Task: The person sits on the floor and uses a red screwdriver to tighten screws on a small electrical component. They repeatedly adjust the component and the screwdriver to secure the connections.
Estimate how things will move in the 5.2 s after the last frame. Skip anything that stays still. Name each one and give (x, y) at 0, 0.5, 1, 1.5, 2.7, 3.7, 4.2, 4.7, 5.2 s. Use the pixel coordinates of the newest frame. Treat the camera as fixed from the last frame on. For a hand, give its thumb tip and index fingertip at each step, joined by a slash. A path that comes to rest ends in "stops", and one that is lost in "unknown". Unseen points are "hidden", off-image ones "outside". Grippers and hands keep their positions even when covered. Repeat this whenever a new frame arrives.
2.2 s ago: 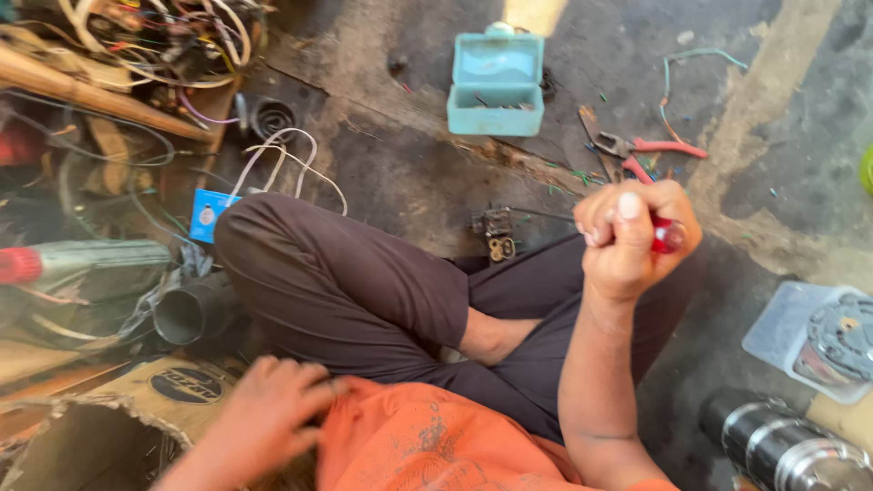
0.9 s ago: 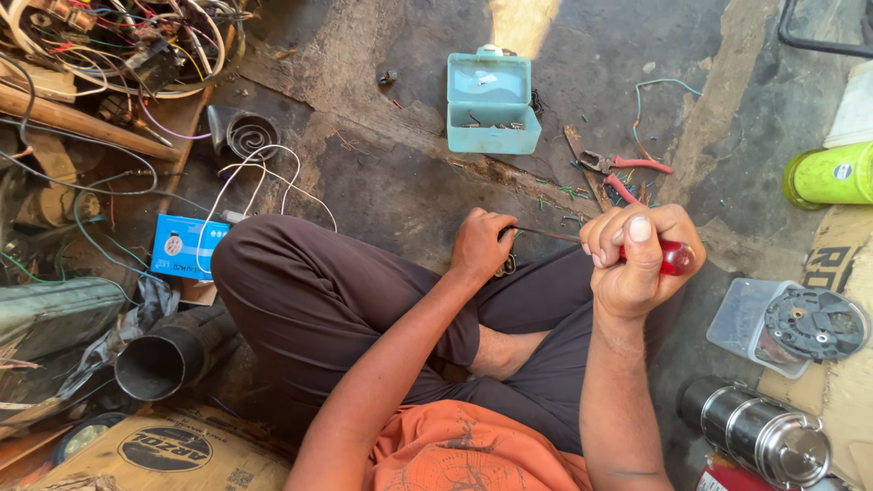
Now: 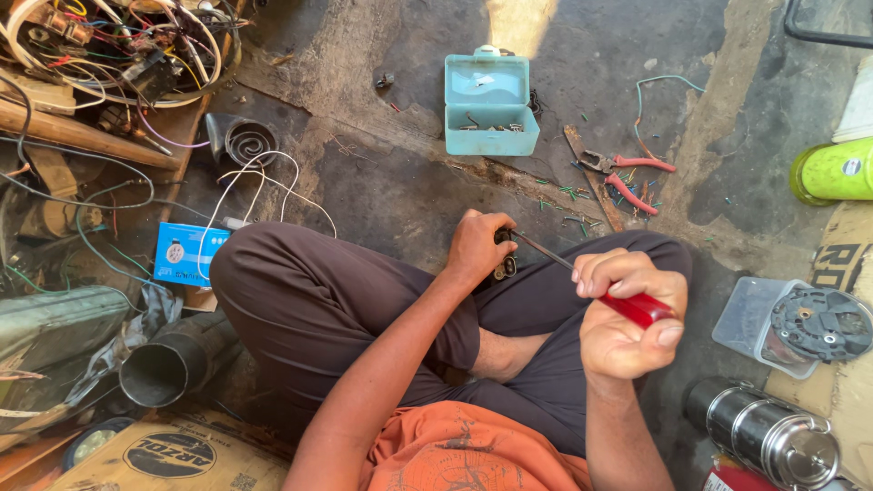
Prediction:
red-handled screwdriver: (597, 281) (621, 273) (649, 263) hidden hidden (573, 344) (545, 340) (563, 329) (601, 211)
left hand: (515, 248)/(512, 224) (506, 256)/(503, 229) (506, 256)/(506, 225) (506, 256)/(512, 225) (508, 255)/(509, 224) (491, 263)/(508, 223) (492, 260)/(509, 221) (493, 260)/(509, 227) (448, 155)/(443, 148)
right hand: (679, 323)/(625, 287) (648, 285)/(610, 294) (661, 256)/(624, 227) (618, 260)/(586, 270) (630, 273)/(607, 288) (593, 283)/(608, 271) (619, 273)/(603, 251) (605, 286)/(605, 244) (645, 225)/(642, 191)

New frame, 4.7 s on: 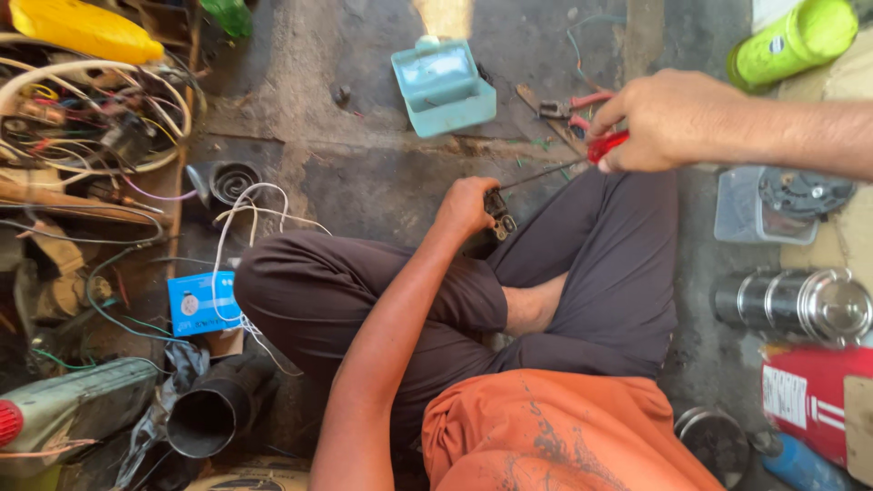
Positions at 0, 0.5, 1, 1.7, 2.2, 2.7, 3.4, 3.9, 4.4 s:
red-handled screwdriver: (578, 161) (571, 126) (549, 156) stops
light blue hinged plastic box: (442, 90) (442, 90) (451, 92) (458, 97) stops
left hand: (492, 224)/(497, 189) (421, 140)/(414, 136) (438, 141)/(420, 140) (460, 157)/(430, 153) stops
right hand: (601, 180)/(588, 148) (618, 138)/(604, 109) (549, 100)/(547, 91) (449, 128)/(443, 122) (484, 126)/(479, 117) (491, 124)/(487, 103) (485, 123)/(482, 105) (485, 130)/(490, 121) (491, 129)/(494, 119)

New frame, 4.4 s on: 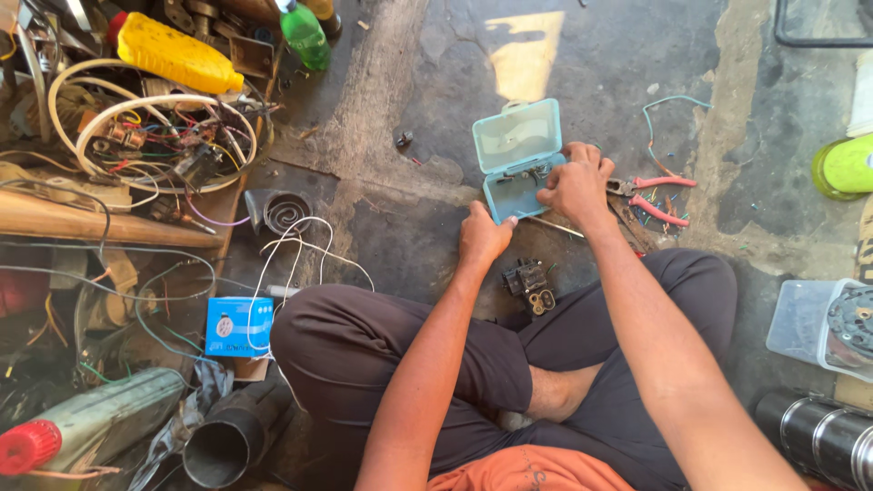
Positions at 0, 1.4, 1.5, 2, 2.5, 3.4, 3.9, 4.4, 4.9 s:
small metal screws: hidden hidden hidden hidden hidden (530, 221) (533, 242) (536, 261) hidden
left hand: (514, 219)/(483, 211) (518, 220)/(486, 212) (518, 219)/(485, 211) (517, 218)/(485, 210) (517, 218)/(486, 209) (506, 201)/(523, 216) (513, 230)/(530, 239) (547, 270)/(535, 255) (530, 274)/(527, 250)
right hand: (547, 197)/(552, 188) (538, 177)/(540, 171) (536, 174)/(539, 170) (537, 177)/(541, 179) (531, 181)/(539, 176) (539, 233)/(542, 227) (557, 261)/(554, 260) (570, 274)/(566, 258) (555, 293)/(554, 287)

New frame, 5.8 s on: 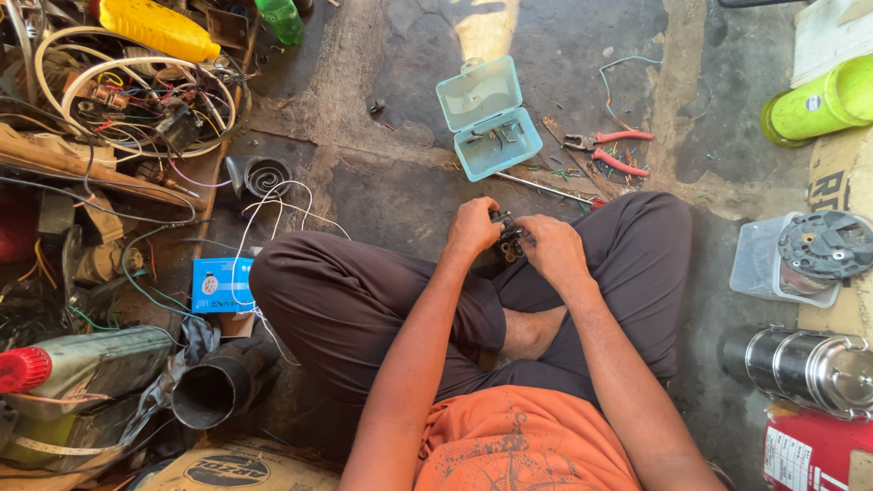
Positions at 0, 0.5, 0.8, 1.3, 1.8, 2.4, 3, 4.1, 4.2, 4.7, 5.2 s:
left hand: (501, 227)/(495, 208) (502, 228)/(495, 209) (502, 223)/(495, 208) (490, 200)/(502, 192) (485, 186)/(500, 186) (489, 193)/(498, 190) (499, 198)/(498, 192) (488, 218)/(492, 209) stops
right hand: (521, 241)/(518, 224) (521, 235)/(520, 228) (515, 232)/(526, 234) (517, 232)/(525, 229) (516, 229)/(524, 230) (515, 220)/(521, 216) (509, 216)/(510, 204) (520, 216)/(518, 206) (513, 217)/(512, 206) (505, 217)/(508, 209) (503, 225)/(500, 216)

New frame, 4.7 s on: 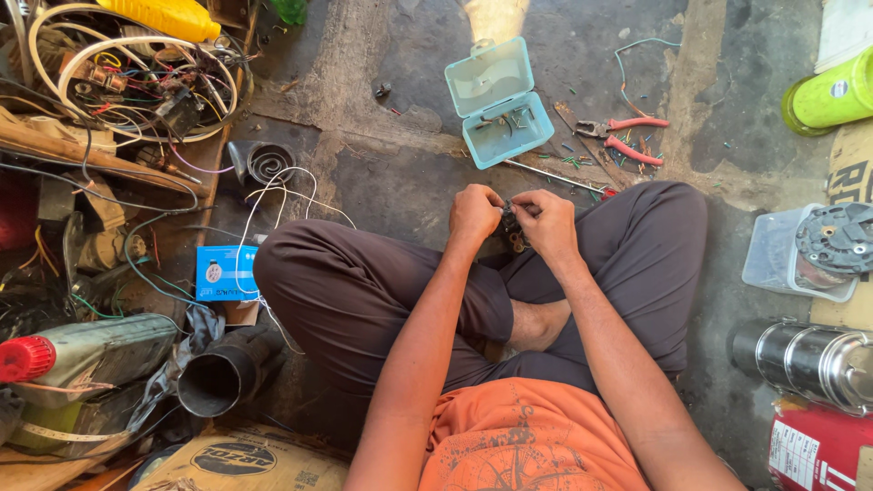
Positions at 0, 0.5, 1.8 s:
left hand: (500, 211)/(499, 202) (493, 213)/(499, 204) (491, 182)/(501, 174)
right hand: (514, 207)/(517, 198) (512, 214)/(510, 206) (524, 190)/(531, 193)

